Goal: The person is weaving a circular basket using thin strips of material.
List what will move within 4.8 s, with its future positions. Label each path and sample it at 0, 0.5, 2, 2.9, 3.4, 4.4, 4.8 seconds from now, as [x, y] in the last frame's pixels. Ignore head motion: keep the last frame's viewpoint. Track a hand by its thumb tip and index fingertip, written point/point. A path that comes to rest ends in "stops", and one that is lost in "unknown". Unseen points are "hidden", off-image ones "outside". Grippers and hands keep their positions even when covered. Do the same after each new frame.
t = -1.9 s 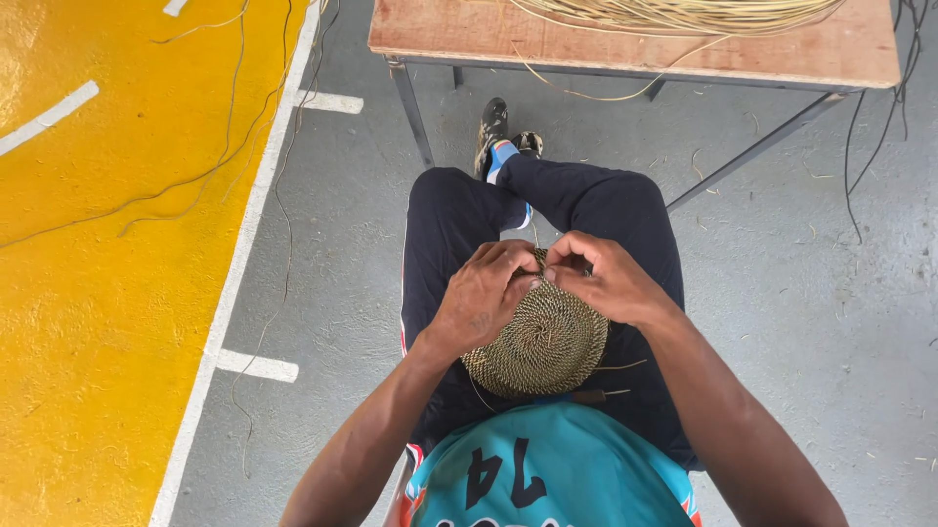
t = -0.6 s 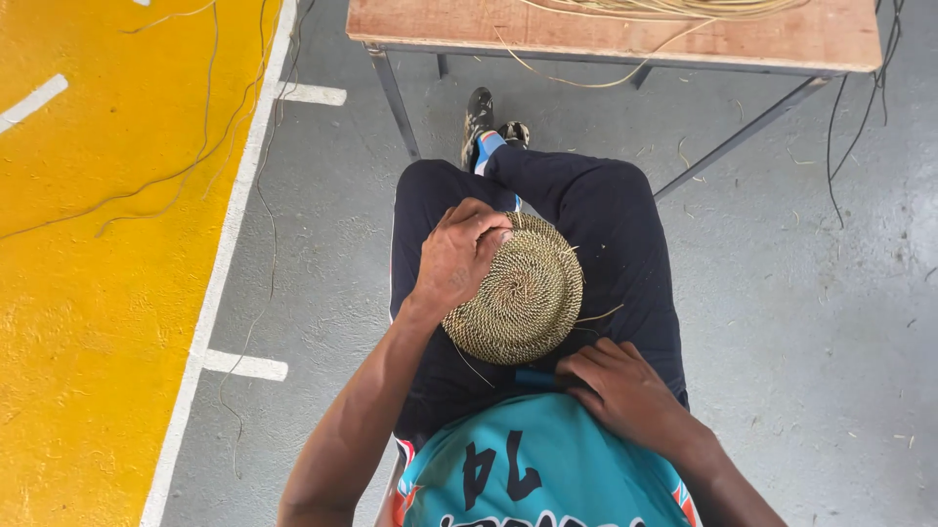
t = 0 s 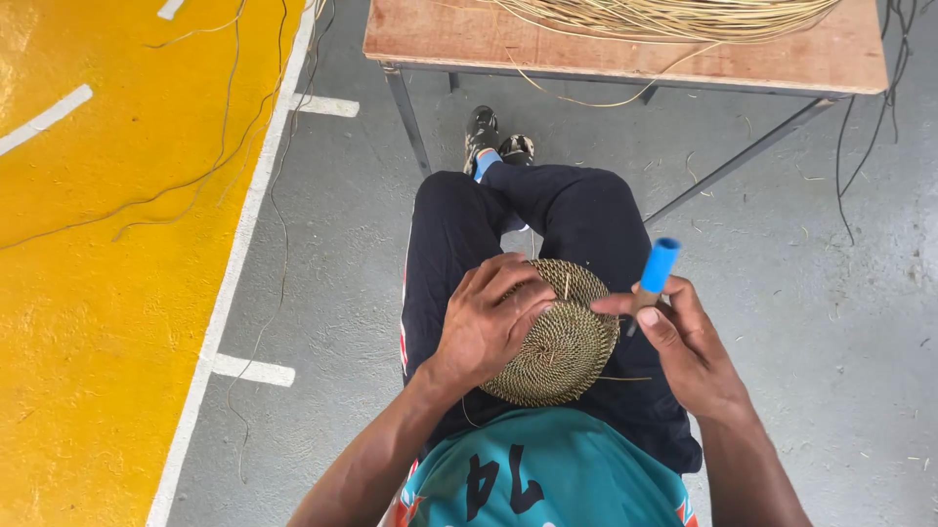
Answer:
round woven basket: [548, 334] [557, 345] [553, 345] [540, 325] [539, 330] [526, 329] [524, 334]
blue-handled awl: [652, 281] [628, 261] [606, 257] [591, 235] [589, 240] [581, 399] [575, 415]
left hand: [550, 311]/[550, 294] [557, 336]/[550, 321] [558, 331]/[553, 316] [543, 292]/[539, 277] [546, 288]/[544, 278] [527, 266]/[524, 263] [528, 273]/[523, 268]
right hand: [642, 315]/[627, 290] [613, 288]/[609, 271] [595, 287]/[586, 280] [595, 237]/[575, 233] [586, 243]/[577, 253] [588, 410]/[587, 391] [683, 162]/[677, 164]

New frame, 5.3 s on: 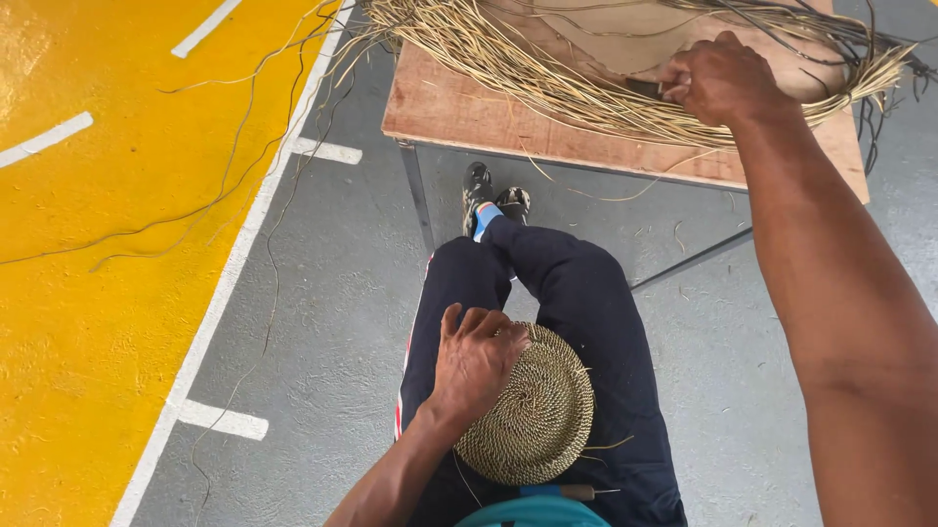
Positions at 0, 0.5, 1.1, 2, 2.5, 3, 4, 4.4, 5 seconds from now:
small knife: [649, 89] [660, 162] [680, 286] [807, 228] [790, 145] [704, 329] [662, 381] [686, 380] [669, 387]
thin weaving strip: hidden hidden [612, 243] [541, 199] [417, 217] [585, 310] [623, 376] [636, 379] [629, 384]
left hand: [525, 341]/[520, 335] [526, 343]/[524, 335] [587, 278]/[574, 262] [299, 190]/[296, 196] [55, 323]/[51, 323] [521, 332]/[517, 312] [612, 373]/[613, 400] [613, 379]/[613, 406] [618, 380]/[617, 410]
right hand: [669, 96]/[662, 80] [618, 125]/[640, 102] [639, 277]/[636, 265] [780, 212]/[776, 208] [751, 141]/[758, 138] [655, 319]/[650, 312] [639, 375]/[641, 352] [660, 375]/[670, 360] [640, 382]/[650, 365]

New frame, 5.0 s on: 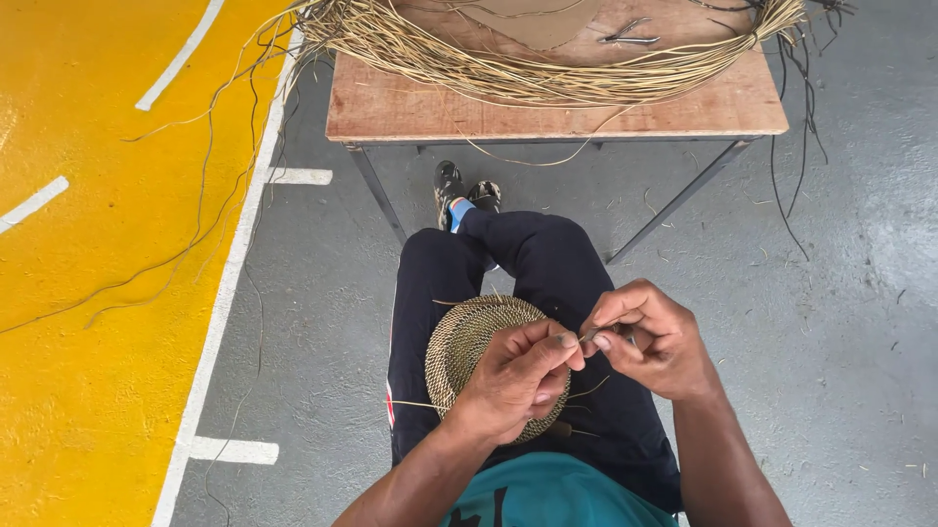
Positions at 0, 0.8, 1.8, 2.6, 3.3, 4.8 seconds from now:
small knife: [611, 334] [590, 315] [644, 315] [652, 318] [660, 320] [583, 348]
thin weaving strip: [580, 340] [561, 319] [580, 324] [574, 317] [549, 306] [555, 296]
left hand: [567, 336]/[571, 366] [553, 321]/[557, 335] [556, 341]/[552, 365] [558, 335]/[551, 354] [533, 329]/[524, 348] [540, 317]/[536, 328]
right hand: [594, 337]/[598, 318] [579, 319]/[575, 304] [629, 310]/[634, 297] [587, 336]/[586, 298] [671, 265]/[663, 265] [556, 307]/[548, 299]

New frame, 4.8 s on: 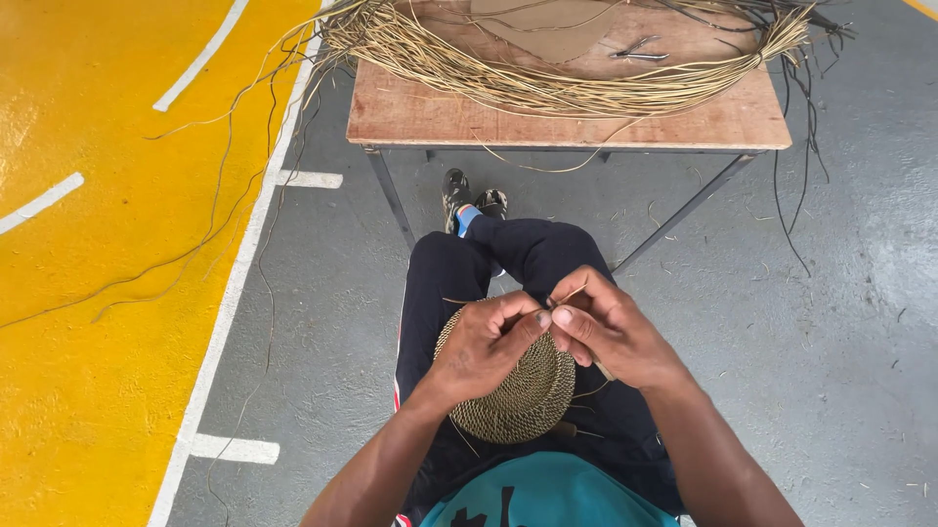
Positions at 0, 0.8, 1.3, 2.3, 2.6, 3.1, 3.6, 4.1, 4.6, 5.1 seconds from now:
small knife: [589, 351] [538, 287] [569, 289] [572, 65] hidden hidden hidden hidden hidden hidden
thin weaving strip: [563, 300] [527, 293] [542, 294] [532, 311] [506, 294] [512, 278] [510, 278] [523, 319] [534, 347] [540, 363]
left hand: [547, 319]/[543, 331] [518, 307]/[517, 327] [518, 317]/[523, 339] [508, 333]/[517, 330] [479, 310]/[481, 309] [502, 276]/[494, 277] [503, 322]/[500, 311] [511, 342]/[504, 329] [514, 345]/[506, 334] [515, 348]/[508, 337]
right hand: [563, 311]/[555, 303] [542, 292]/[538, 286] [566, 300]/[564, 273] [591, 56]/[578, 61] [574, 68]/[565, 65] [525, 292]/[523, 277] [551, 300]/[545, 298] [550, 321]/[542, 319] [547, 323]/[539, 326] [546, 330]/[537, 332]

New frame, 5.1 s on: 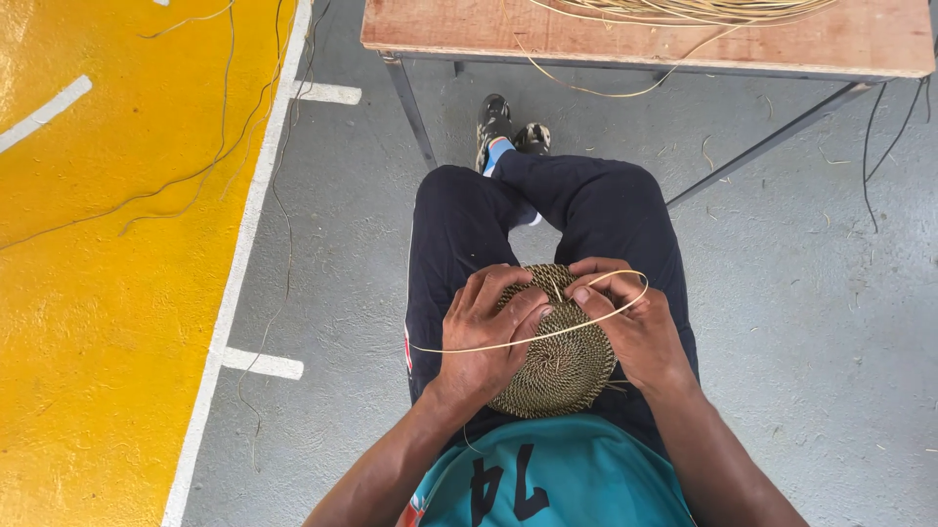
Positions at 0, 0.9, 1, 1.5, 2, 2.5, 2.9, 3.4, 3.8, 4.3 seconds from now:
thin weaving strip: [572, 328] [578, 343] [578, 346] [565, 316] [563, 335] [529, 244] [533, 189] [585, 243] [653, 321] [667, 318]
left hand: [547, 311]/[540, 299] [549, 313]/[543, 299] [549, 313]/[545, 299] [549, 313]/[550, 301] [550, 303]/[547, 289] [542, 296]/[558, 280] [536, 303]/[559, 282] [541, 302]/[555, 284] [548, 304]/[569, 291] [560, 309]/[575, 292]
right hand: [581, 294]/[571, 295] [575, 296]/[575, 301] [579, 298]/[573, 297] [584, 292]/[581, 300] [575, 295]/[576, 294] [569, 302]/[568, 296] [546, 342]/[551, 306] [519, 373]/[516, 345] [626, 276]/[626, 261] [625, 265]/[627, 253]

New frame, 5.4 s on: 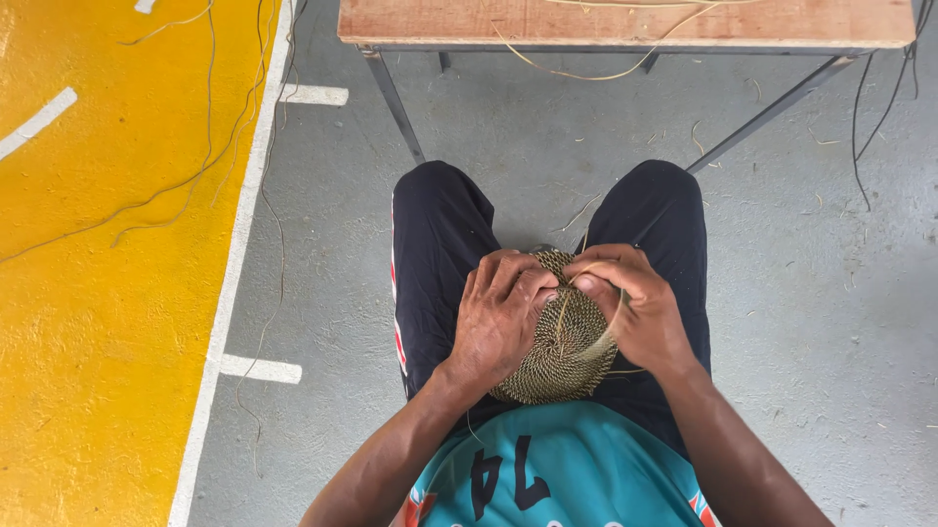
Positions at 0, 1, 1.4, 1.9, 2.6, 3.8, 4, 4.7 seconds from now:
round woven basket: [550, 326] [474, 294] [497, 289] [547, 317] [549, 320] [545, 321] stops
blue-handled awl: hidden [555, 325] [624, 346] [564, 397] [564, 397] [564, 397] [564, 397] hidden
thin weaving strip: [617, 313] [453, 243] [477, 210] [632, 255] [640, 276] [638, 290] [629, 261] [666, 237]
left hand: [555, 294]/[551, 281] [434, 260]/[426, 253] [460, 239]/[455, 233] [560, 274]/[555, 265] [545, 289]/[514, 281] [553, 282]/[535, 266] [547, 278]/[545, 265] [539, 281]/[534, 272]
right hand: [578, 282]/[571, 270] [551, 330]/[543, 312] [609, 358]/[612, 325] [601, 336]/[603, 323] [582, 288]/[592, 279] [584, 289]/[590, 278] [576, 293]/[585, 276] [542, 324]/[542, 306]

